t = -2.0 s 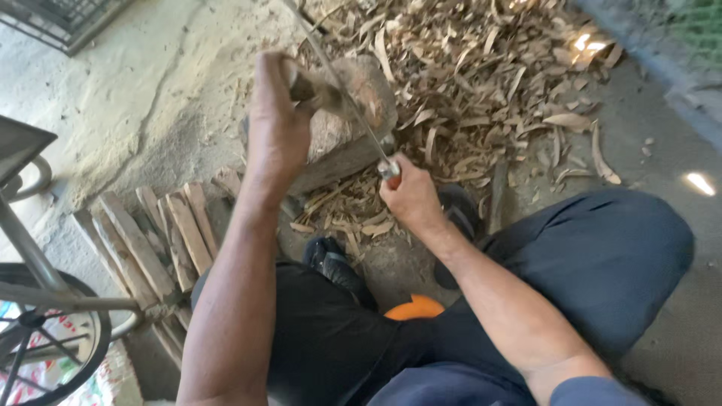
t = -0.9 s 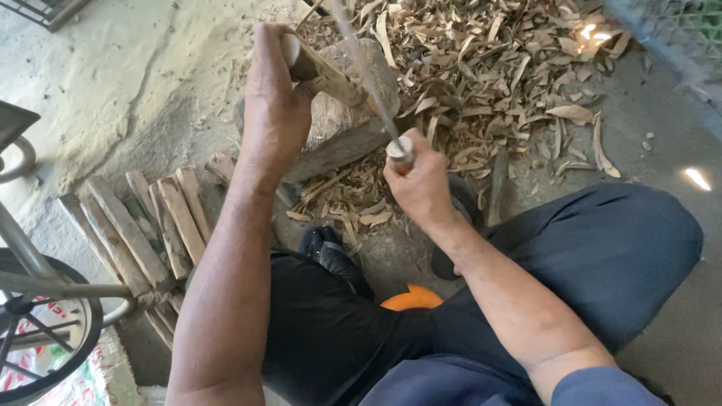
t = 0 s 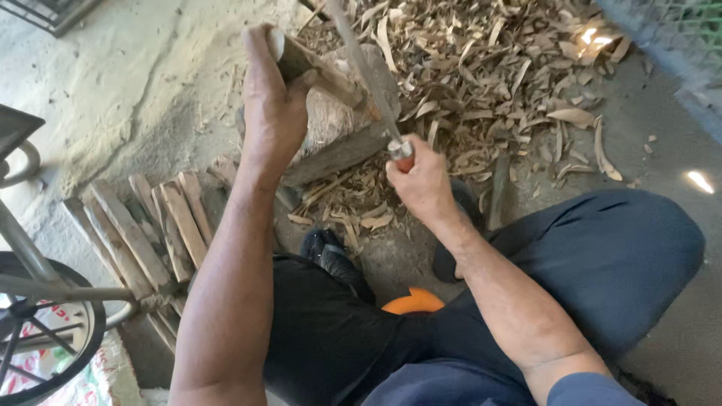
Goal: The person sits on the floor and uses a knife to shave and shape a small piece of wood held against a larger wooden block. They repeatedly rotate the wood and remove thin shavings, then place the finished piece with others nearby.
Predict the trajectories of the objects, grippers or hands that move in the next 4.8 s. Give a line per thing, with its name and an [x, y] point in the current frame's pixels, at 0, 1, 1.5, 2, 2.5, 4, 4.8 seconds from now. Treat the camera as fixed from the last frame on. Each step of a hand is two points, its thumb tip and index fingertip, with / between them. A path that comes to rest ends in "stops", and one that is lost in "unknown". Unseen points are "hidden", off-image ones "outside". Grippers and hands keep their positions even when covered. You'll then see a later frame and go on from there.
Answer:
long knife with orange handle: [365, 74] [352, 89] [379, 35] [376, 23] [350, 37] [309, 46] [388, 47]
short shaved wooden stick: [314, 70] [317, 87] [340, 90] [315, 52] [334, 74] [298, 79] [314, 77]
left hand: [301, 69]/[280, 32] [265, 61]/[296, 71] [338, 84]/[326, 46] [327, 66]/[304, 23] [345, 90]/[330, 45] [318, 90]/[299, 59] [320, 83]/[300, 51]
right hand: [392, 165]/[398, 156] [391, 173]/[397, 164] [401, 164]/[411, 161] [386, 162]/[403, 156] [373, 163]/[389, 156] [364, 176]/[374, 160] [394, 161]/[410, 162]

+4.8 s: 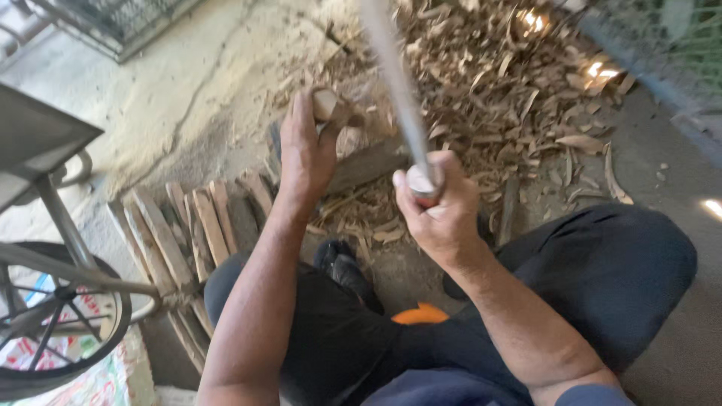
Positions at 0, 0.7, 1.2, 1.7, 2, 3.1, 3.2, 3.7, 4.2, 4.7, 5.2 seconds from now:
long knife with orange handle: [397, 88] [392, 82] [389, 90] [383, 76] [350, 85] [338, 101] [361, 113] [361, 79] [352, 88] [338, 79] [360, 90]
left hand: [340, 115]/[324, 89] [343, 113]/[329, 93] [337, 114]/[325, 85] [345, 108]/[320, 90] [362, 125]/[341, 86] [345, 134]/[331, 106] [345, 124]/[332, 102] [342, 122]/[322, 96] [341, 126]/[326, 99] [343, 123]/[327, 101] [346, 119]/[324, 95]
right hand: [400, 183]/[414, 184] [392, 177]/[403, 177] [398, 175]/[413, 180] [397, 178]/[412, 170] [384, 184]/[397, 175] [387, 187]/[395, 178] [393, 183]/[402, 161] [392, 181]/[404, 179] [399, 191]/[406, 184] [383, 195]/[393, 190] [394, 187]/[406, 177]

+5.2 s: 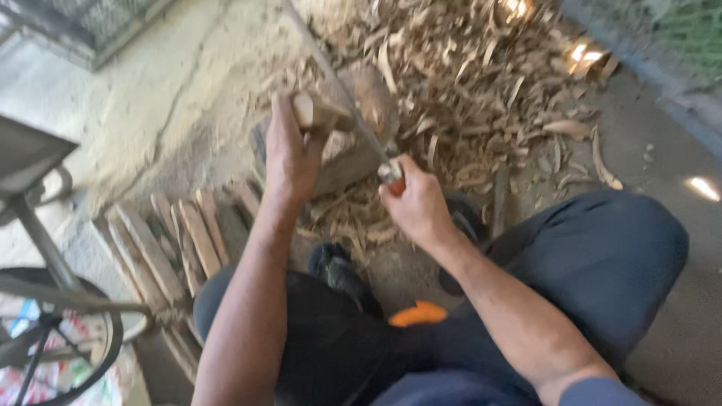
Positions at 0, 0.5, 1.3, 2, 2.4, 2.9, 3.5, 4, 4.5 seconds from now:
long knife with orange handle: [341, 92] [337, 87] [327, 95] [328, 86] [326, 86] [325, 88] [334, 88] [317, 88] [324, 84]
left hand: [329, 123]/[304, 100] [327, 118]/[306, 101] [322, 120]/[299, 98] [319, 120]/[300, 95] [349, 132]/[327, 105] [337, 134]/[325, 98] [323, 122]/[307, 101] [330, 125]/[312, 100] [327, 127]/[312, 100]
right hand: [382, 189]/[393, 178] [385, 188]/[394, 190] [380, 187]/[387, 176] [376, 186]/[387, 178] [373, 192]/[383, 181] [377, 190]/[388, 181] [373, 180]/[382, 166] [380, 196]/[389, 183] [381, 197]/[388, 188]

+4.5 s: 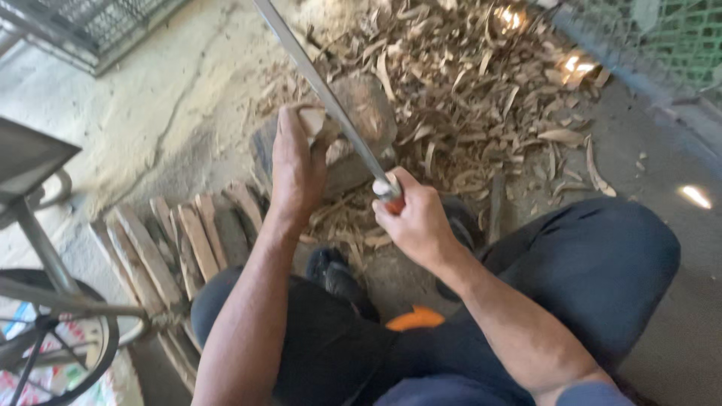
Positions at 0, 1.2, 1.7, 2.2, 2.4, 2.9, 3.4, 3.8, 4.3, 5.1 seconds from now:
long knife with orange handle: [323, 95] [327, 101] [339, 97] [331, 93] [343, 100] [327, 103] [324, 82] [314, 104] [326, 97] [317, 93]
short shaved wooden stick: [318, 124] [317, 124] [325, 120] [330, 122] [331, 124] [332, 129] [321, 127] [313, 125] stops
left hand: [325, 135]/[311, 110] [324, 131]/[308, 110] [334, 125]/[311, 100] [341, 135]/[323, 104] [344, 133]/[325, 107] [339, 142]/[324, 113] [327, 129]/[306, 106] [328, 134]/[307, 113] [323, 128]/[299, 113] [321, 132]/[301, 110]
right hand: [378, 204]/[385, 195] [379, 193]/[385, 180] [381, 195]/[391, 186] [374, 193]/[384, 183] [376, 191]/[387, 183] [374, 188]/[384, 180] [373, 185]/[377, 165] [370, 196]/[376, 184] [379, 191]/[383, 178] [379, 184]/[384, 165]

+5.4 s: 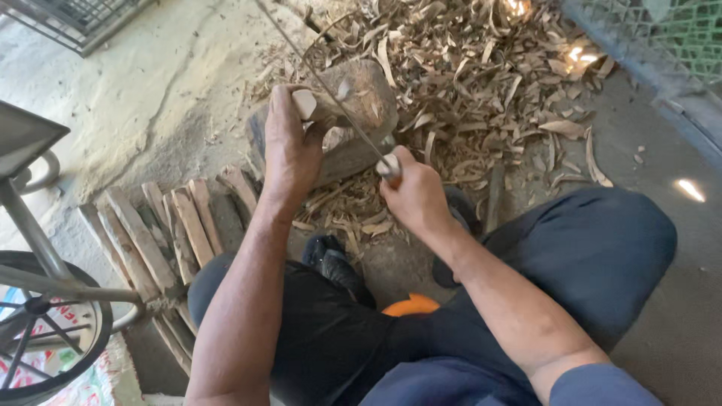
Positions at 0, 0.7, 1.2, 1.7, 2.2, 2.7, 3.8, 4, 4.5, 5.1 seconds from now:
long knife with orange handle: [327, 90] [332, 78] [334, 81] [343, 90] [309, 83] [314, 84] [307, 89] [315, 80] [296, 85] [314, 94]
short shaved wooden stick: [316, 107] [330, 109] [330, 110] [326, 113] [319, 113] [324, 118] [310, 113] [301, 112] [308, 115] [312, 113]
left hand: [324, 114]/[307, 95] [353, 124]/[337, 91] [354, 124]/[335, 93] [337, 125]/[324, 97] [336, 125]/[319, 98] [335, 125]/[319, 99] [330, 121]/[305, 98] [323, 123]/[299, 99] [327, 121]/[304, 99] [325, 120]/[296, 99]
right hand: [384, 179]/[393, 167] [373, 182]/[384, 172] [374, 183]/[386, 172] [374, 181]/[385, 177] [373, 184]/[384, 173] [382, 188]/[390, 175] [369, 180]/[378, 170] [370, 185]/[378, 178] [373, 191]/[381, 180] [364, 173]/[373, 164]

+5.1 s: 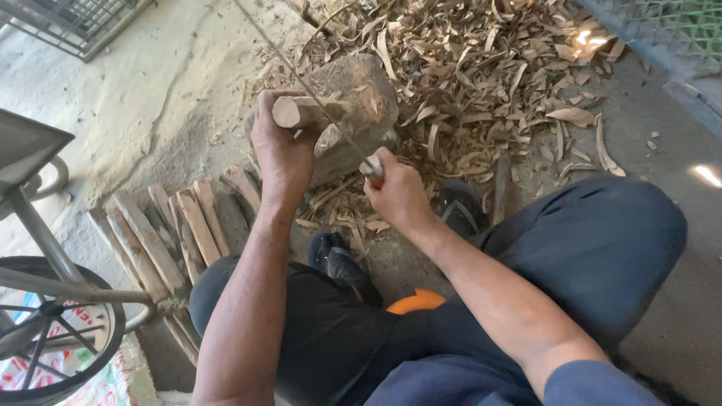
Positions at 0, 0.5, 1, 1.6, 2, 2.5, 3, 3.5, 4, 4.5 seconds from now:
long knife with orange handle: [310, 92] [340, 88] [312, 89] [326, 69] [314, 78] [322, 83] [327, 83] [354, 80] [328, 63] [315, 75]
short shaved wooden stick: [309, 112] [298, 110] [293, 111] [304, 104] [303, 106] [309, 104] [315, 104] [311, 104] [314, 106] [317, 106]
left hand: [322, 118]/[292, 97] [318, 120]/[291, 95] [315, 120]/[288, 96] [317, 117]/[292, 86] [322, 118]/[298, 91] [322, 116]/[297, 89] [321, 118]/[301, 91] [321, 112]/[294, 83] [320, 119]/[302, 86] [321, 119]/[303, 86]
right hand: [364, 171]/[373, 160] [379, 169]/[384, 157] [373, 180]/[380, 167] [375, 176]/[384, 166] [373, 180]/[380, 169] [375, 177]/[380, 169] [378, 175]/[387, 167] [392, 170]/[397, 159] [377, 174]/[388, 164] [375, 183]/[383, 176]

